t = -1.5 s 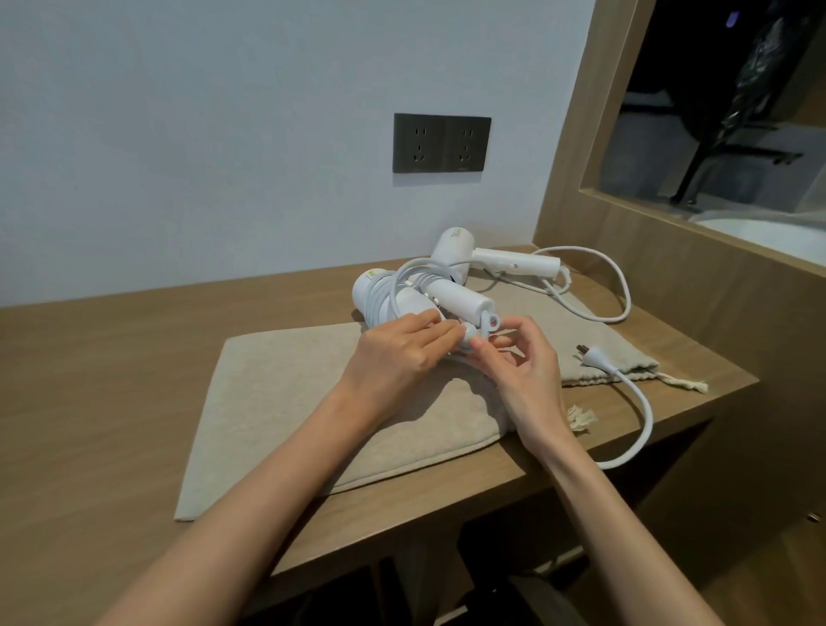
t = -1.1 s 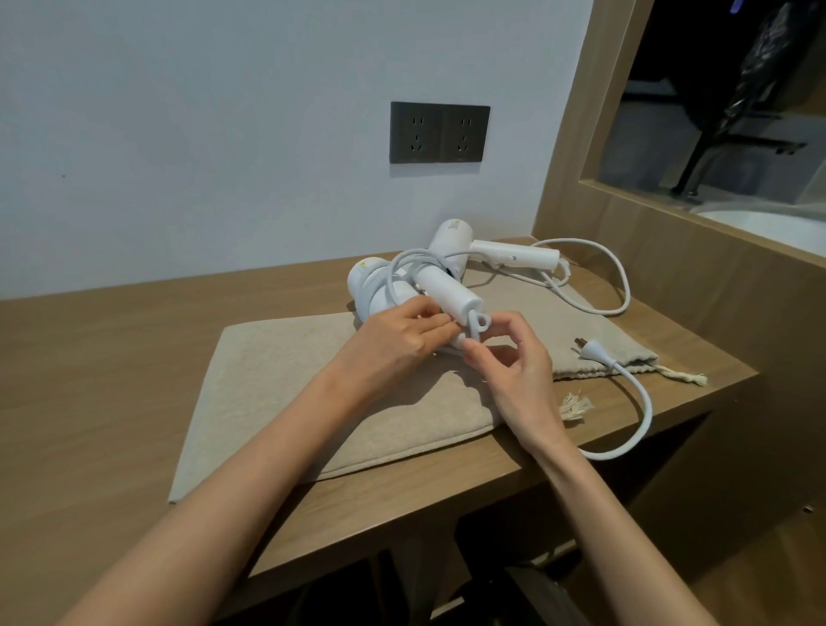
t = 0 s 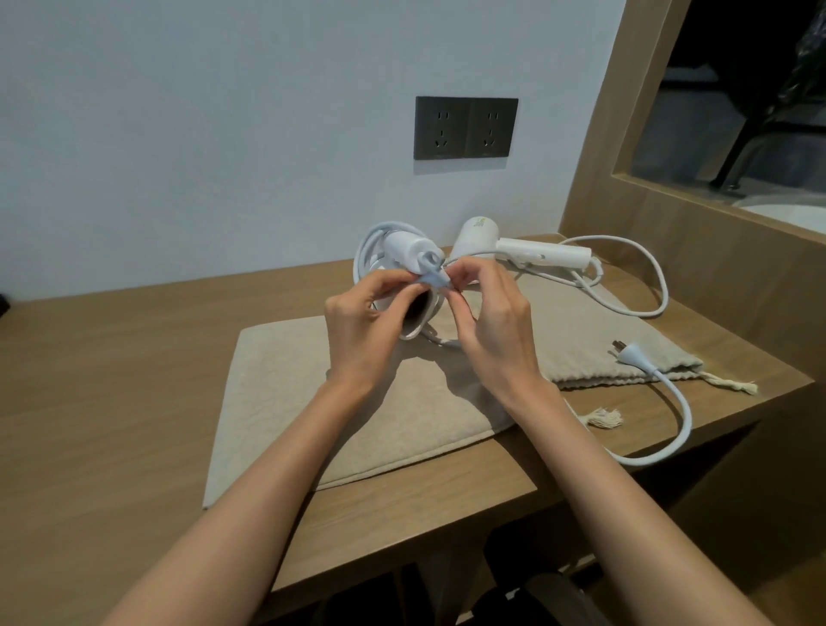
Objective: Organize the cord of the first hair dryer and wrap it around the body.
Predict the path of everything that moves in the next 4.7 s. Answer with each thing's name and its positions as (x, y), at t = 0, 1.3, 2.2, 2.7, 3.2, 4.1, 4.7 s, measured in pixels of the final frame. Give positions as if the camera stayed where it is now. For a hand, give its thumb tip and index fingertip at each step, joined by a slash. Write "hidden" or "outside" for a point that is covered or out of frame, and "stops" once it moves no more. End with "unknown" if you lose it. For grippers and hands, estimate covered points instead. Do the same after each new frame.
white folding hair dryer: (400, 268) (356, 266) (373, 275) (369, 285) (379, 290) (423, 315) (421, 310)
left hand: (418, 285)/(420, 274) (352, 259)/(302, 296) (376, 287)/(345, 295) (364, 278)/(338, 262) (341, 318)/(349, 282) (377, 320)/(389, 270) (386, 294)/(383, 248)
right hand: (449, 289)/(452, 272) (376, 252)/(381, 249) (380, 271)/(388, 257) (393, 259)/(400, 254) (421, 241)/(423, 236) (483, 241)/(456, 252) (497, 250)/(474, 260)

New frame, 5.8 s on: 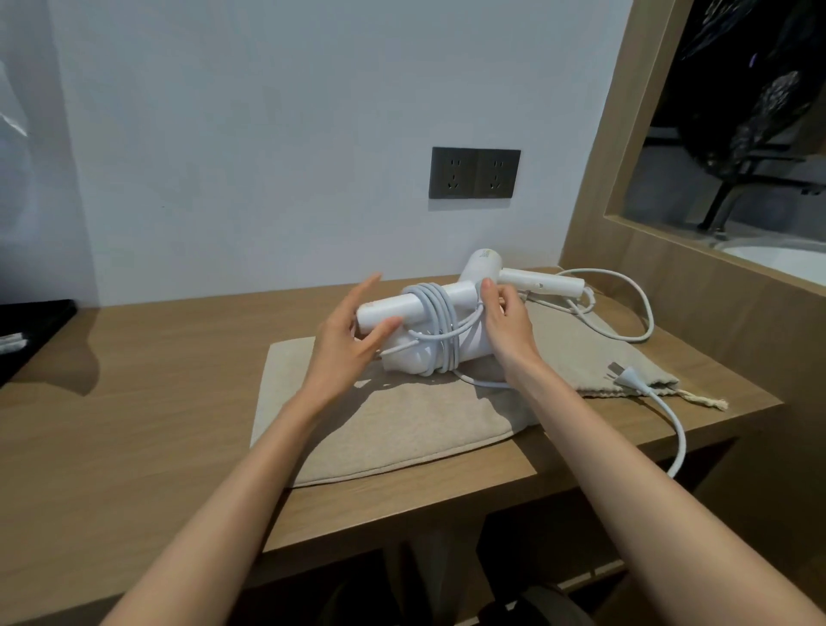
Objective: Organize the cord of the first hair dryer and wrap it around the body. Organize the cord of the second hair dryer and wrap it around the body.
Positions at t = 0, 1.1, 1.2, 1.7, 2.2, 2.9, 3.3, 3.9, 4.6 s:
white folding hair dryer: (432, 329) (338, 280) (337, 280) (339, 279) (340, 272) (344, 270) (350, 264) (385, 272) (385, 272)
white folding hair dryer: (496, 272) (496, 272) (496, 272) (496, 272) (496, 272) (496, 272) (496, 272) (493, 271) (488, 227)
left hand: (396, 317)/(384, 274) (303, 258)/(298, 266) (301, 258)/(296, 265) (321, 256)/(293, 264) (323, 286)/(313, 264) (328, 289)/(317, 264) (397, 284)/(400, 253) (491, 278)/(483, 259) (492, 253)/(466, 202)
right hand: (487, 279)/(478, 300) (386, 254)/(380, 275) (383, 254)/(378, 274) (379, 264)/(394, 267) (385, 286)/(379, 261) (385, 282)/(381, 255) (472, 271)/(469, 251) (524, 278)/(524, 271) (514, 244)/(520, 226)

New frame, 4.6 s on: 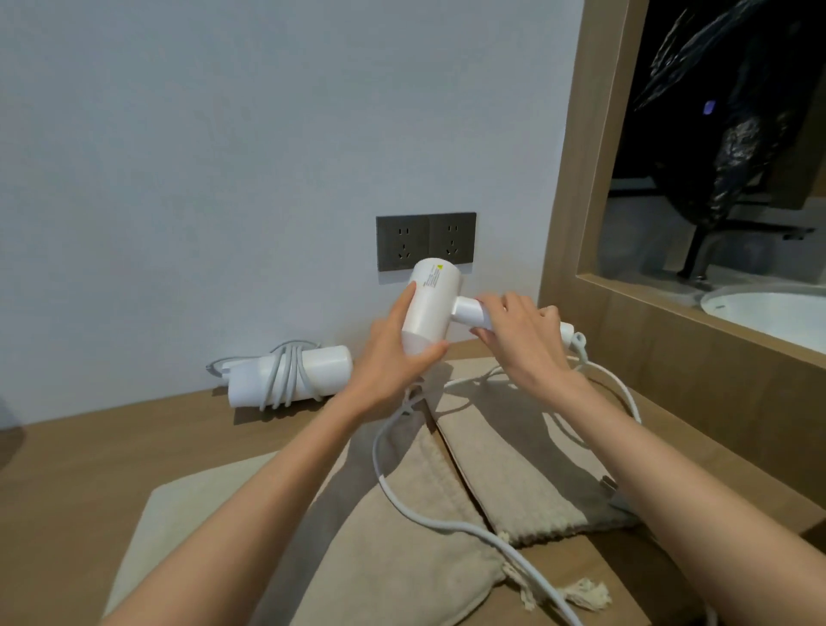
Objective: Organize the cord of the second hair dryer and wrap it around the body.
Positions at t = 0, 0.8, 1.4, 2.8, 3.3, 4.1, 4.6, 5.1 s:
white folding hair dryer: (441, 307) (218, 467) (165, 486) (112, 503) (134, 596) (173, 597) (157, 602) (157, 602)
left hand: (446, 342)/(411, 281) (241, 462)/(200, 355) (201, 442)/(175, 386) (143, 410)/(187, 363) (226, 463)/(230, 353) (235, 504)/(236, 449) (348, 561)/(359, 545) (387, 564)/(403, 526)
right hand: (474, 324)/(479, 301) (334, 477)/(346, 453) (282, 477)/(281, 480) (304, 513)/(365, 579) (370, 584)/outside (368, 450)/(368, 554) (387, 413)/(377, 386) (407, 504)/(370, 473)

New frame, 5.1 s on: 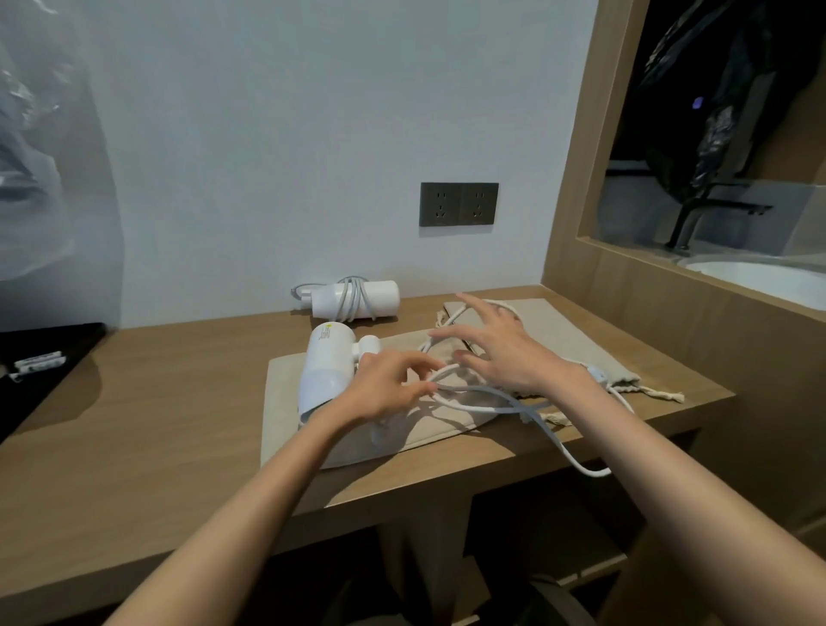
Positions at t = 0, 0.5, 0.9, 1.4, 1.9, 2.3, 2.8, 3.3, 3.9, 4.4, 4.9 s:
white folding hair dryer: (334, 368) (334, 368) (334, 368) (334, 368) (334, 368) (334, 368) (334, 367) (338, 347) (400, 276) (403, 290) (405, 327)
left hand: (440, 379)/(449, 364) (403, 332)/(415, 335) (434, 347)/(441, 351) (515, 360)/(539, 341) (497, 312)/(507, 328) (431, 320)/(433, 313) (362, 360)/(319, 327) (359, 350)/(343, 308) (401, 316)/(393, 200) (413, 323)/(373, 213) (418, 333)/(349, 246)
right hand: (452, 351)/(428, 335) (516, 320)/(548, 363) (600, 291)/(621, 324) (548, 319)/(551, 343) (582, 314)/(585, 358) (467, 366)/(489, 390) (435, 418)/(433, 402) (415, 380)/(426, 397) (447, 284)/(459, 295) (451, 262)/(447, 282) (430, 295)/(430, 284)

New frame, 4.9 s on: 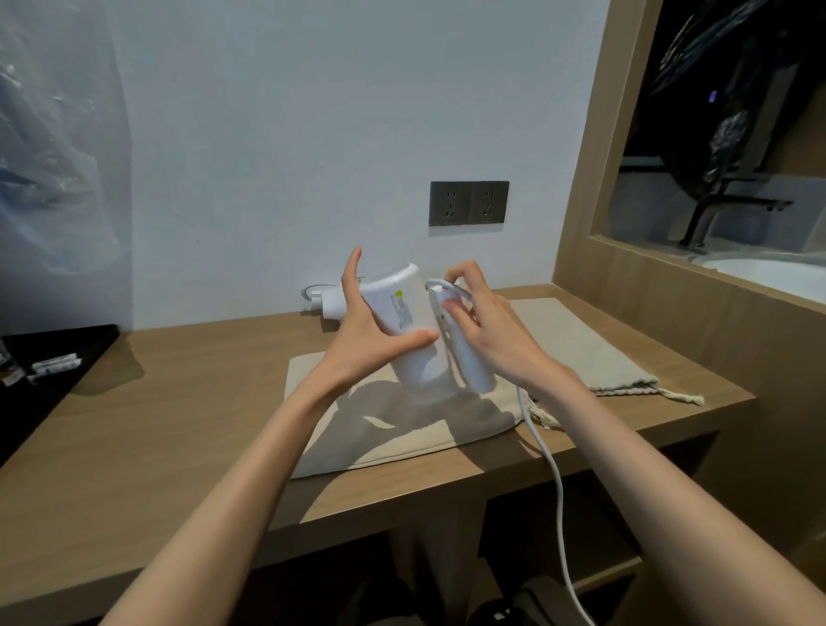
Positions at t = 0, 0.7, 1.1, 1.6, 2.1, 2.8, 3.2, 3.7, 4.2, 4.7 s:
white folding hair dryer: (421, 330) (412, 335) (409, 308) (403, 320) (405, 308) (468, 352) (453, 360) (397, 314) (366, 308) (375, 337)
left hand: (432, 335)/(362, 248) (391, 306)/(388, 305) (366, 294)/(366, 296) (395, 328)/(376, 323) (377, 319)/(370, 306) (413, 356)/(434, 318) (423, 365)/(430, 322) (385, 327)/(370, 302) (346, 319)/(333, 309) (355, 326)/(352, 334)
right hand: (444, 298)/(444, 285) (429, 310)/(417, 308) (416, 341)/(404, 348) (402, 365)/(384, 361) (437, 366)/(426, 386) (520, 305)/(532, 311) (437, 282)/(454, 293) (416, 247)/(415, 272) (395, 328)/(365, 309) (390, 357)/(374, 352)

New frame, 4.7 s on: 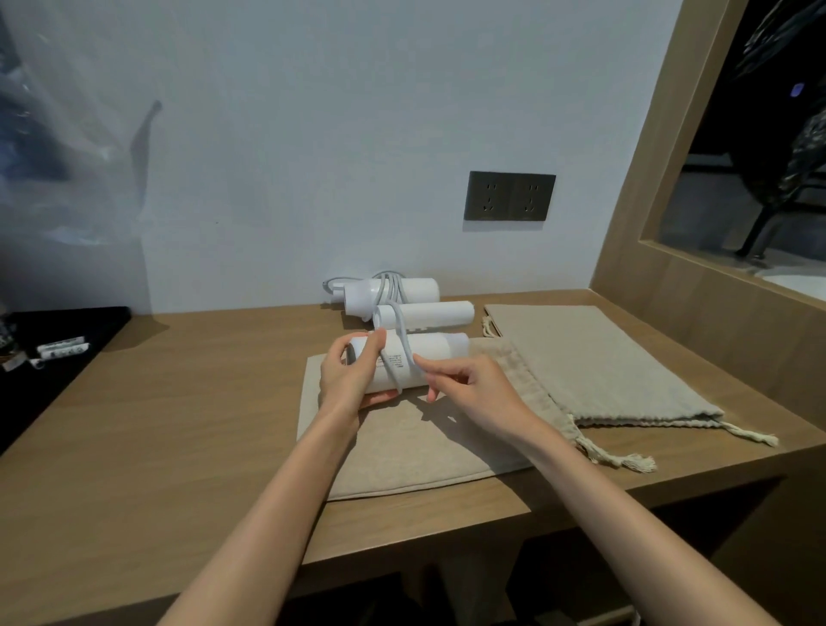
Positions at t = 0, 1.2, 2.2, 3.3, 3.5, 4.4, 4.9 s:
white folding hair dryer: (410, 348) (408, 344) (456, 341) (462, 363) (448, 353) (430, 341) (434, 363)
left hand: (384, 330)/(380, 338) (394, 338)/(372, 310) (402, 347)/(423, 313) (435, 362)/(436, 320) (426, 350)/(419, 311) (396, 335)/(387, 323) (401, 345)/(399, 343)
right hand: (422, 369)/(406, 362) (422, 378)/(407, 352) (468, 400)/(483, 391) (478, 287)/(467, 313) (468, 298)/(465, 315) (448, 376)/(434, 339) (448, 386)/(435, 367)

